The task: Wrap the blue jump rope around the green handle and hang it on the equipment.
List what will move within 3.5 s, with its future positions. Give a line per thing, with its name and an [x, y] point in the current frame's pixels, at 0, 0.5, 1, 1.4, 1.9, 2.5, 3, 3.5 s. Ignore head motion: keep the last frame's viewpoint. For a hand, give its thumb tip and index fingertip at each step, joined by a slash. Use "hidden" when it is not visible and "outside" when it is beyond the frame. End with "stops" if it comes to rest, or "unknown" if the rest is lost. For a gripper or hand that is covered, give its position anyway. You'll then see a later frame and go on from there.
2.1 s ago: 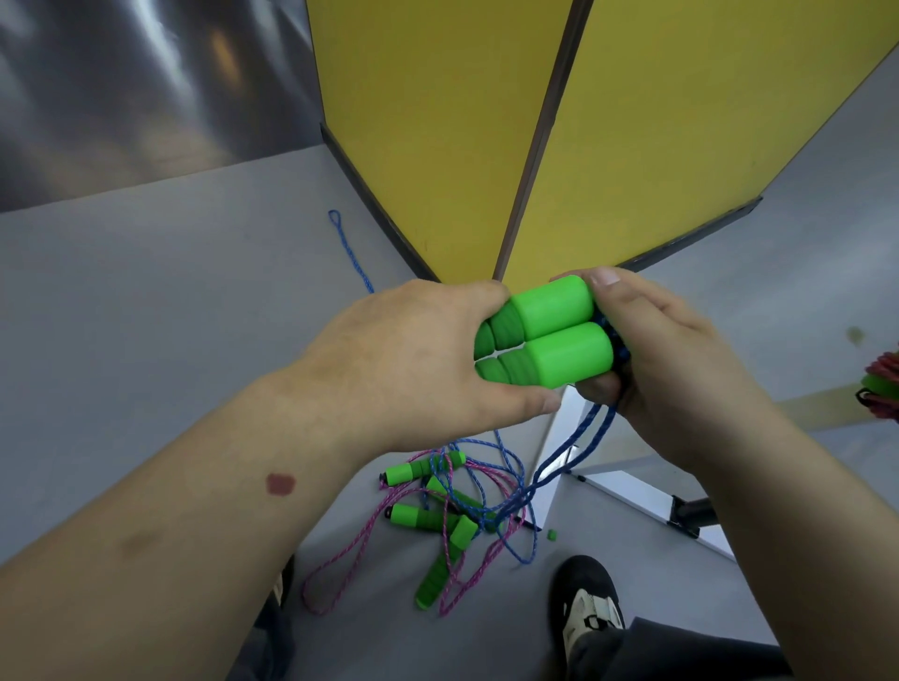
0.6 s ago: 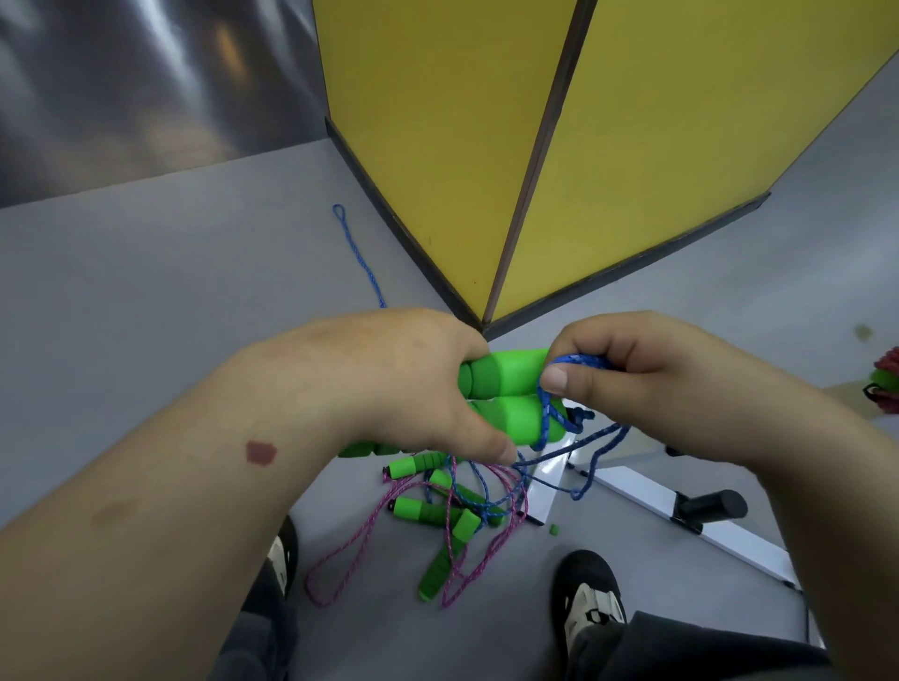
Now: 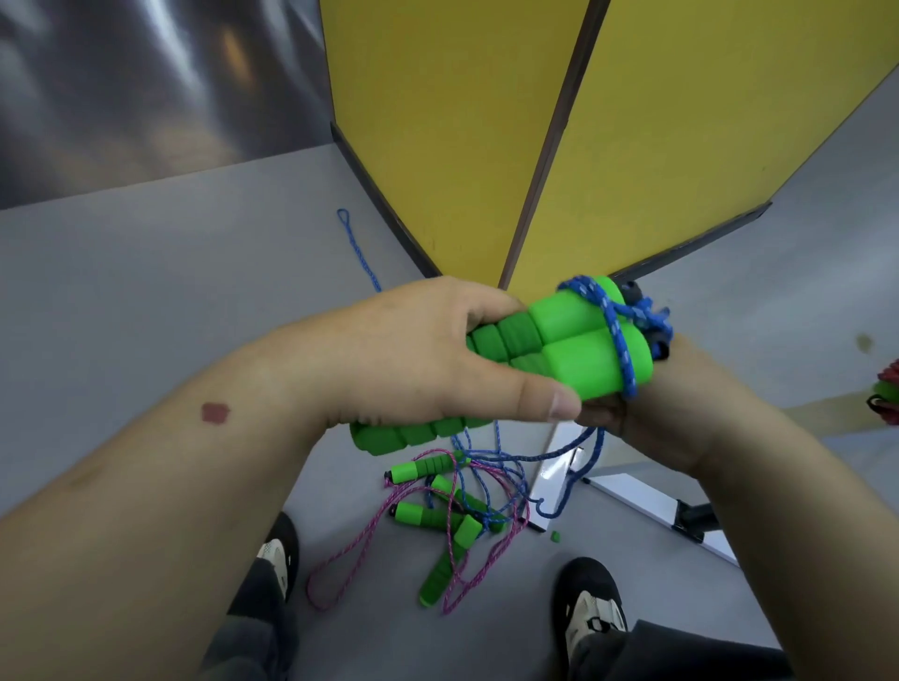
blue jump rope with green handles: [541, 354] [479, 311] [510, 398] [531, 420] [507, 313] [512, 376] [537, 437] [503, 308]
left hand: [589, 417]/[540, 383] [513, 355]/[456, 335] [529, 455]/[471, 402] [552, 500]/[524, 439] [556, 363]/[501, 339] [535, 435]/[479, 380] [557, 516]/[524, 447] [560, 358]/[490, 309]
right hand: [551, 365]/[573, 364] [547, 343]/[535, 375] [557, 342]/[565, 372] [560, 338]/[576, 354] [545, 352]/[559, 399] [544, 345]/[562, 378] [556, 352]/[563, 358] [517, 367]/[541, 388]

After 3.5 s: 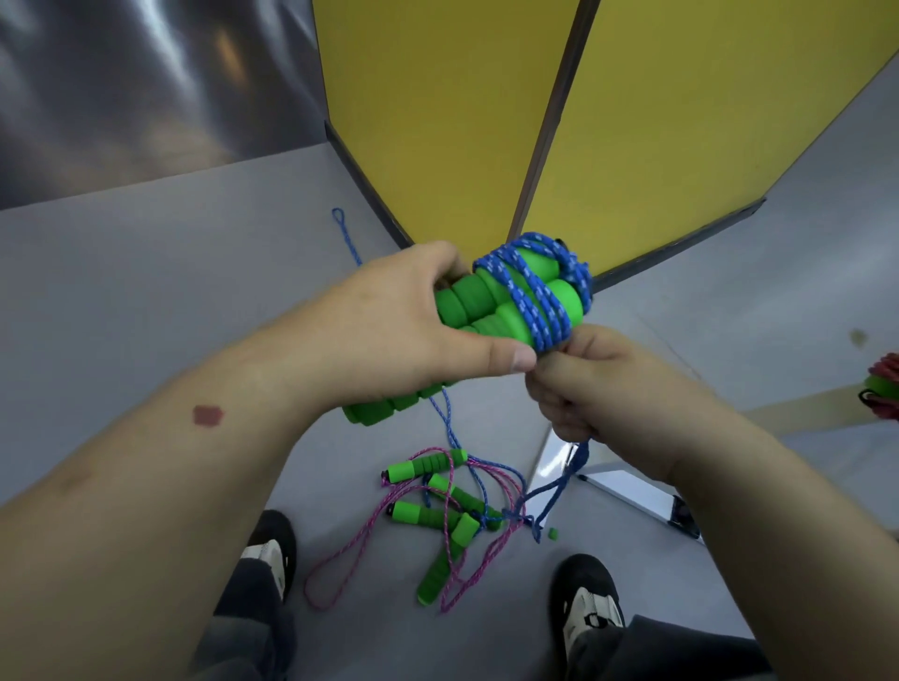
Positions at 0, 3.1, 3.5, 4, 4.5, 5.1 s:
blue jump rope with green handles: [494, 306] [566, 296] [516, 271] [517, 398] [571, 354] [526, 299]
left hand: [551, 356]/[482, 308] [532, 373]/[521, 312] [475, 327]/[460, 253] [435, 370]/[516, 325] [489, 389]/[531, 295] [492, 323]/[472, 254]
right hand: [510, 365]/[534, 386] [548, 352]/[556, 382] [516, 343]/[513, 375] [519, 376]/[524, 382] [531, 352]/[545, 360] [492, 359]/[497, 399]

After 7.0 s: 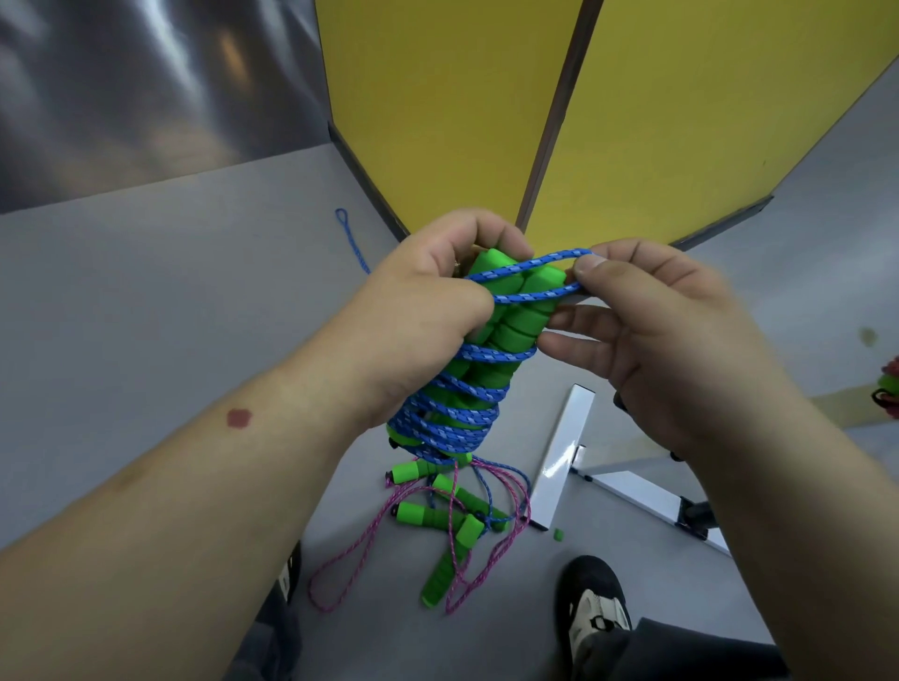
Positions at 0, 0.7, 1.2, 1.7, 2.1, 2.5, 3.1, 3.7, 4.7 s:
blue jump rope with green handles: [475, 362] [475, 363] [472, 364] [470, 363] [474, 372] [503, 373] [524, 391] [817, 391] outside
left hand: [469, 333]/[533, 276] [486, 276]/[497, 255] [496, 287]/[521, 258] [500, 274]/[525, 266] [523, 294]/[493, 281] [515, 254]/[493, 252] [555, 283]/[570, 263] [837, 257]/[851, 226] outside
right hand: [576, 266]/[574, 276] [542, 302]/[521, 277] [565, 332]/[533, 266] [565, 324]/[517, 279] [540, 305]/[553, 267] [540, 321]/[527, 284] [594, 320]/[608, 294] outside/[833, 237] outside

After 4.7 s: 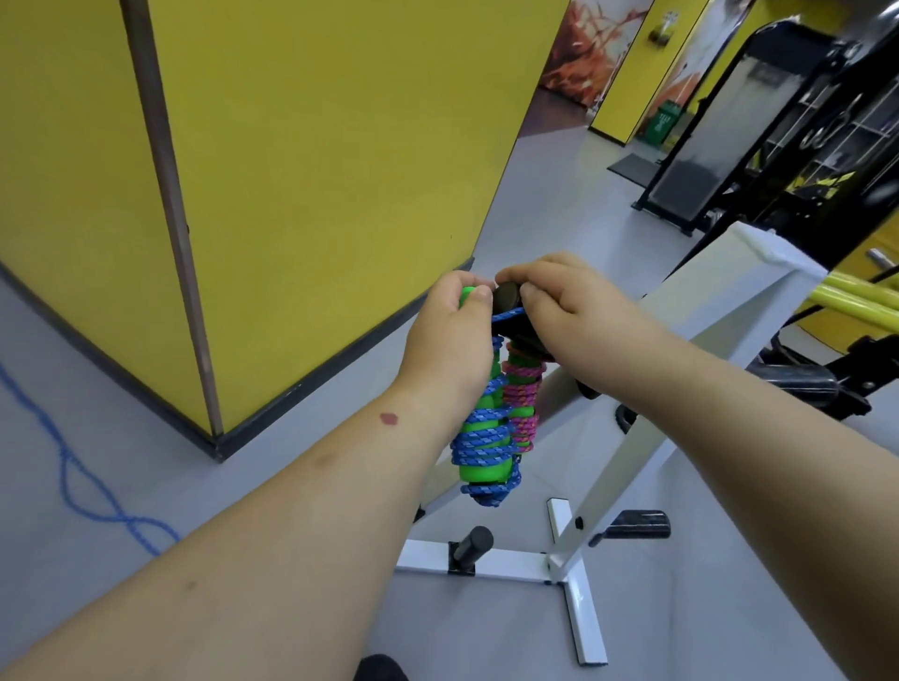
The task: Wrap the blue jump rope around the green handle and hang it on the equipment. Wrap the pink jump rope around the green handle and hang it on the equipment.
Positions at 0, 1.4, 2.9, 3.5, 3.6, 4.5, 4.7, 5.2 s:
blue jump rope with green handles: [486, 414] [526, 447] [502, 467] stops
left hand: [490, 283]/[509, 288] [536, 381]/[564, 352] [85, 596]/[61, 460] outside/[54, 581] outside/[69, 592] outside outside [33, 542]/[42, 491]
right hand: [528, 282]/[495, 280] [609, 382]/[588, 337] [193, 597]/[228, 452] [184, 661]/[181, 573] [189, 667]/[184, 584] outside/[206, 672] [182, 680]/[218, 611] [42, 572]/[66, 551]

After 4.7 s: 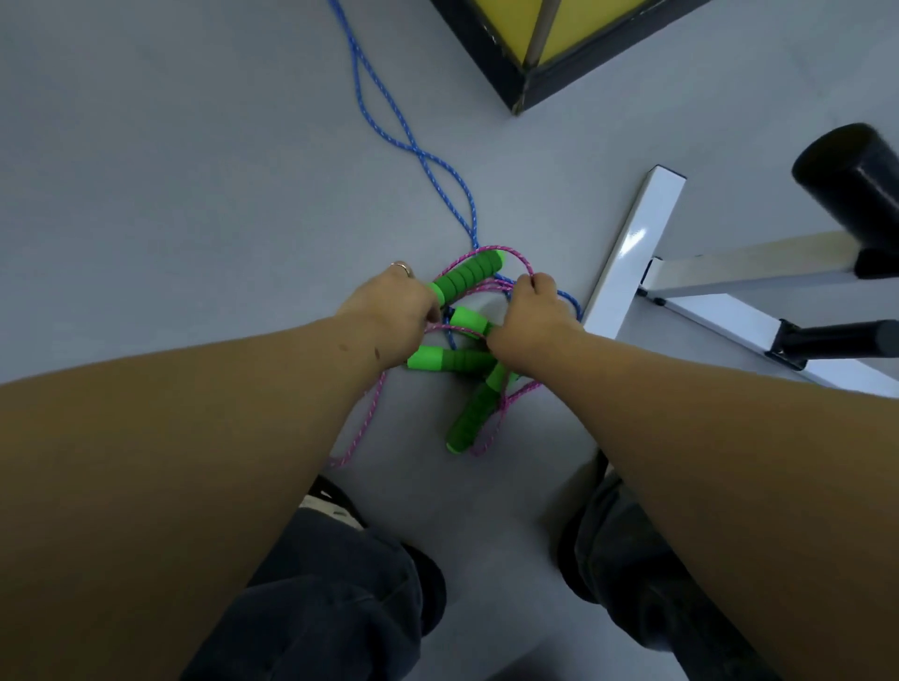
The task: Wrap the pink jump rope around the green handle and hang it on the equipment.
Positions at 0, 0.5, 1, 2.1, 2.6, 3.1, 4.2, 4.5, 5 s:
pink jump rope with green handles: [464, 278] [506, 108] hidden outside outside outside outside outside outside
left hand: [415, 323]/[436, 320] outside unknown
right hand: [494, 336]/[523, 286] [514, 90]/[533, 70] unknown

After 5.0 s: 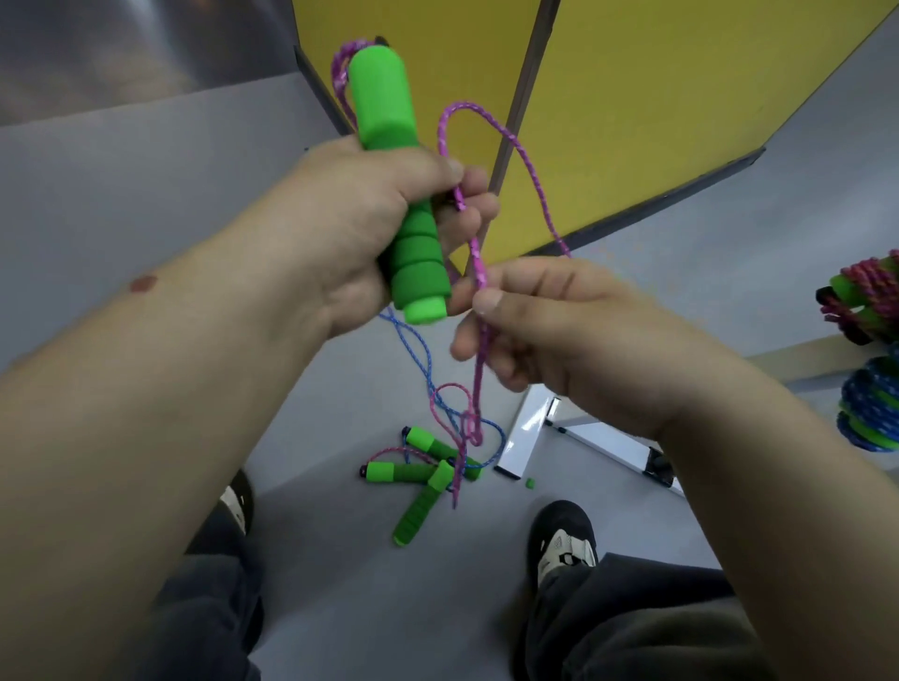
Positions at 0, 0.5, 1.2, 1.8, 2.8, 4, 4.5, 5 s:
pink jump rope with green handles: [402, 185] [417, 204] [405, 211] [403, 206] [471, 270] [444, 218] [449, 216] [465, 261]
left hand: [468, 171]/[463, 172] [483, 207]/[460, 188] [466, 205]/[437, 187] [469, 203]/[441, 188] [536, 289]/[527, 261] [511, 240]/[504, 173] [513, 220]/[493, 158] [519, 280]/[517, 219]
right hand: [486, 290]/[461, 311] [484, 278]/[463, 306] [497, 276]/[470, 290] [488, 287]/[462, 305] [542, 225]/[518, 235] [517, 233]/[488, 231] [520, 229]/[488, 266] [539, 228]/[512, 226]

